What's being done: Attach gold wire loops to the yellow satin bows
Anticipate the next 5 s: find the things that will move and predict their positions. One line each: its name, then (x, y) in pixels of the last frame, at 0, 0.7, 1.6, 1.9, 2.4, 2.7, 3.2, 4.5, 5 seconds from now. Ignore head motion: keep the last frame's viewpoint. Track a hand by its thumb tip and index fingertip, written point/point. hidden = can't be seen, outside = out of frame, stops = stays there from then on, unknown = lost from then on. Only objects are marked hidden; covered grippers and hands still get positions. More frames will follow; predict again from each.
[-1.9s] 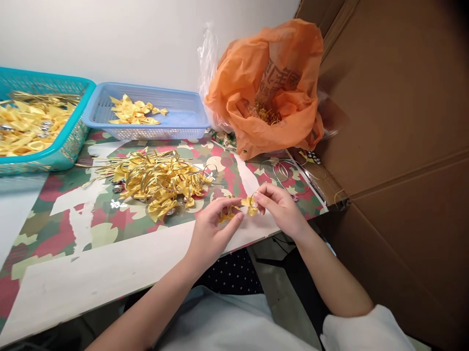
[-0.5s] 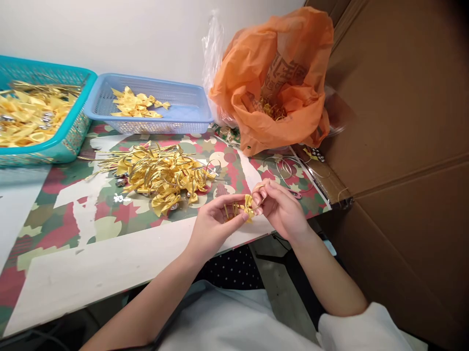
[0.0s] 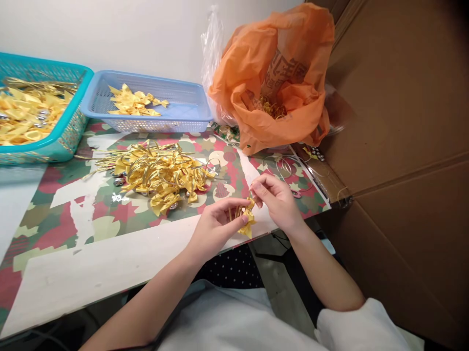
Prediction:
bunch of yellow bows with gold loops: (245, 218) (245, 215) (239, 215) (236, 212) (237, 218) (240, 220) (237, 216) stops
small cluster of looped yellow bows: hidden hidden hidden hidden hidden hidden (288, 114) (251, 201) (258, 205)
left hand: (252, 216)/(252, 205) (252, 216)/(251, 205) (244, 205)/(243, 196) (242, 204)/(237, 190) (239, 205)/(235, 188) (244, 213)/(239, 190) (240, 208)/(235, 193) (243, 208)/(239, 197) (241, 208)/(239, 198)
right hand: (253, 182)/(254, 194) (251, 189)/(253, 193) (267, 187)/(270, 192) (241, 212)/(236, 209) (282, 108)/(276, 104) (282, 117)/(277, 114) (287, 99)/(290, 101) (247, 190)/(238, 195) (246, 192)/(245, 190)

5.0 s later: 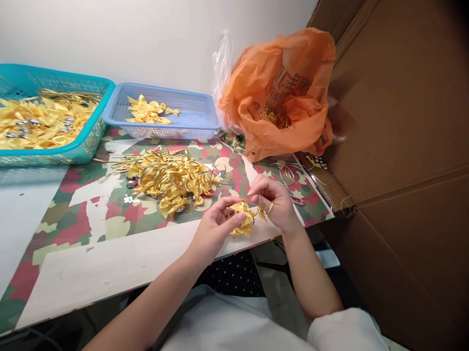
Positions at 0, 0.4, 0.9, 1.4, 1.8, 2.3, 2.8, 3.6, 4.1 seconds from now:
small cluster of looped yellow bows: (262, 211) (276, 206) (282, 215) (285, 241) (275, 242) (267, 241) (263, 218) (260, 220) (258, 222)
left hand: (245, 212)/(243, 203) (232, 203)/(241, 191) (247, 213)/(242, 193) (250, 214)/(242, 194) (251, 218)/(241, 195) (246, 212)/(242, 193) (247, 217)/(243, 197) (246, 218)/(239, 194) (235, 214)/(232, 196)
right hand: (251, 197)/(250, 196) (280, 189)/(275, 197) (293, 188)/(283, 201) (262, 213)/(264, 221) (251, 216)/(254, 219) (243, 230)/(239, 230) (253, 205)/(257, 202) (258, 195)/(250, 199) (247, 207)/(240, 202)

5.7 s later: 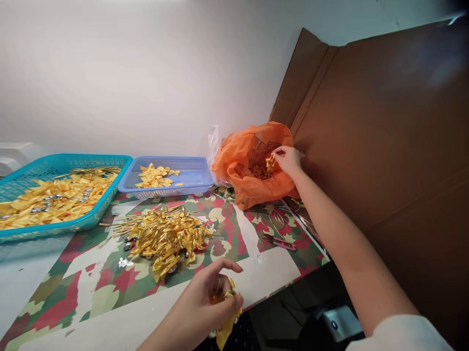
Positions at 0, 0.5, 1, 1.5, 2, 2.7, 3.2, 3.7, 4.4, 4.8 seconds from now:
bunch of yellow bows with gold loops: (226, 310) (225, 291) (229, 283) (226, 288) (237, 273) (234, 273) (231, 264) (228, 282) (221, 279) (224, 274)
yellow satin bow with gold loop: (270, 162) (265, 234) (257, 264) (262, 271) (256, 284) (246, 304) outside stops
yellow satin bow with gold loop and bell: hidden (254, 237) (248, 251) (249, 255) (245, 251) (253, 253) (251, 270) (244, 296) (235, 296) (237, 290)
left hand: (244, 298)/(242, 277) (231, 276)/(227, 261) (226, 270)/(226, 269) (234, 280)/(236, 287) (246, 275)/(239, 253) (237, 260)/(228, 249) (234, 264)/(229, 252) (238, 295)/(233, 272) (228, 292)/(219, 275) (233, 282)/(224, 266)
right hand: (275, 155)/(271, 155) (258, 219)/(256, 217) (256, 248)/(257, 246) (260, 253)/(262, 251) (247, 263)/(244, 266) (263, 248)/(264, 245) (269, 258)/(265, 260) (260, 280)/(254, 270) (256, 280)/(254, 272) (258, 277)/(258, 274)

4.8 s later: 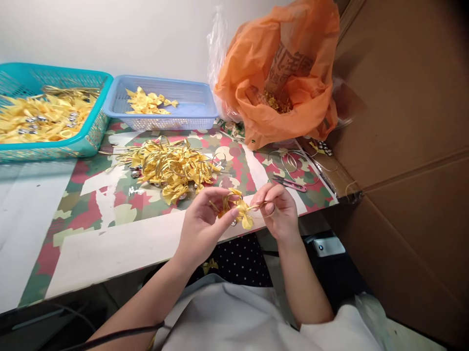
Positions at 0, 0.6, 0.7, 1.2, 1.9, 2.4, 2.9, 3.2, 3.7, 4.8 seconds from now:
small thread snips: (290, 183) hidden hidden hidden (289, 182) (291, 176) (267, 207) (264, 211) (259, 212) (264, 214)
bunch of yellow bows with gold loops: (230, 204) (249, 210) (252, 195) (256, 171) (252, 169) stops
yellow satin bow with gold loop and bell: (244, 215) (271, 197) (276, 197) (281, 212) (251, 212) (245, 215) (247, 215) (246, 215) stops
left hand: (239, 209)/(231, 196) (251, 195)/(272, 194) (254, 180)/(274, 180) (264, 179)/(271, 172) (253, 205)/(234, 210) (242, 206)/(240, 211) (250, 213)/(248, 208) (250, 215)/(250, 209) (248, 216)/(250, 210) (250, 219)/(245, 206)
right hand: (267, 205)/(267, 203) (279, 183)/(277, 185) (284, 183)/(281, 185) (285, 184)/(277, 186) (281, 192)/(281, 179) (291, 181)/(291, 178) (268, 209)/(269, 209) (264, 212)/(268, 212) (261, 212)/(268, 214) (265, 216)/(269, 209)

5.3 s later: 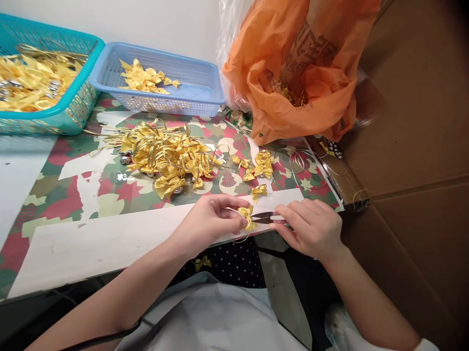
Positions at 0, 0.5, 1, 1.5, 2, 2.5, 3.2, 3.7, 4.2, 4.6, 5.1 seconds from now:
small thread snips: (267, 217) (266, 219) (267, 219) (266, 220) (272, 218) (296, 219) (273, 257) (278, 241) (253, 218) (255, 213) (259, 201)
yellow satin bow with gold loop: (202, 262) (202, 262) (202, 262) (202, 262) (202, 262) (204, 265) (206, 268) (225, 269) (209, 238) (212, 234) (216, 221)
yellow satin bow with gold loop and bell: (246, 216) (247, 218) (247, 220) (246, 218) (248, 216) (227, 201) stops
left hand: (251, 227)/(249, 210) (251, 229)/(249, 212) (252, 229)/(251, 213) (251, 228)/(250, 211) (250, 226)/(250, 208) (211, 255)/(224, 250) (203, 271)/(202, 272) (190, 273)/(195, 257) (215, 241)/(216, 229) (213, 235)/(213, 215) (207, 229)/(217, 234)
right hand: (270, 221)/(276, 212) (270, 224)/(276, 214) (270, 223)/(276, 214) (268, 223)/(275, 217) (275, 220)/(280, 213) (294, 222)/(293, 217) (279, 263)/(266, 261) (233, 257)/(258, 267) (221, 225)/(247, 237) (223, 219)/(246, 234) (234, 208)/(243, 222)

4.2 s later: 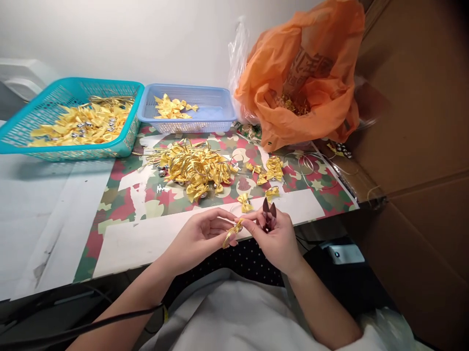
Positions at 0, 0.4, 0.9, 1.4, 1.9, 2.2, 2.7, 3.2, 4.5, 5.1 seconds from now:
small thread snips: (269, 214) (270, 209) (273, 198) (249, 219) (250, 221) (249, 221) (249, 220) (249, 220) (253, 221) (254, 220)
yellow satin bow with gold loop: (234, 231) (236, 228) (238, 217) (235, 219) stops
left hand: (239, 232)/(238, 225) (237, 229)/(235, 213) (231, 225)/(240, 229) (229, 226)/(237, 229) (229, 227)/(236, 229) (228, 228)/(236, 230) (229, 228)/(237, 231) (229, 228)/(237, 230) (237, 214)/(230, 216) (243, 223)/(234, 224)
right hand: (243, 220)/(265, 231) (244, 215)/(264, 228) (253, 205)/(261, 217) (249, 219)/(256, 230) (252, 221)/(261, 230) (250, 219)/(261, 230) (249, 218)/(261, 230) (248, 219)/(261, 231) (252, 224)/(259, 223) (252, 224)/(260, 223)

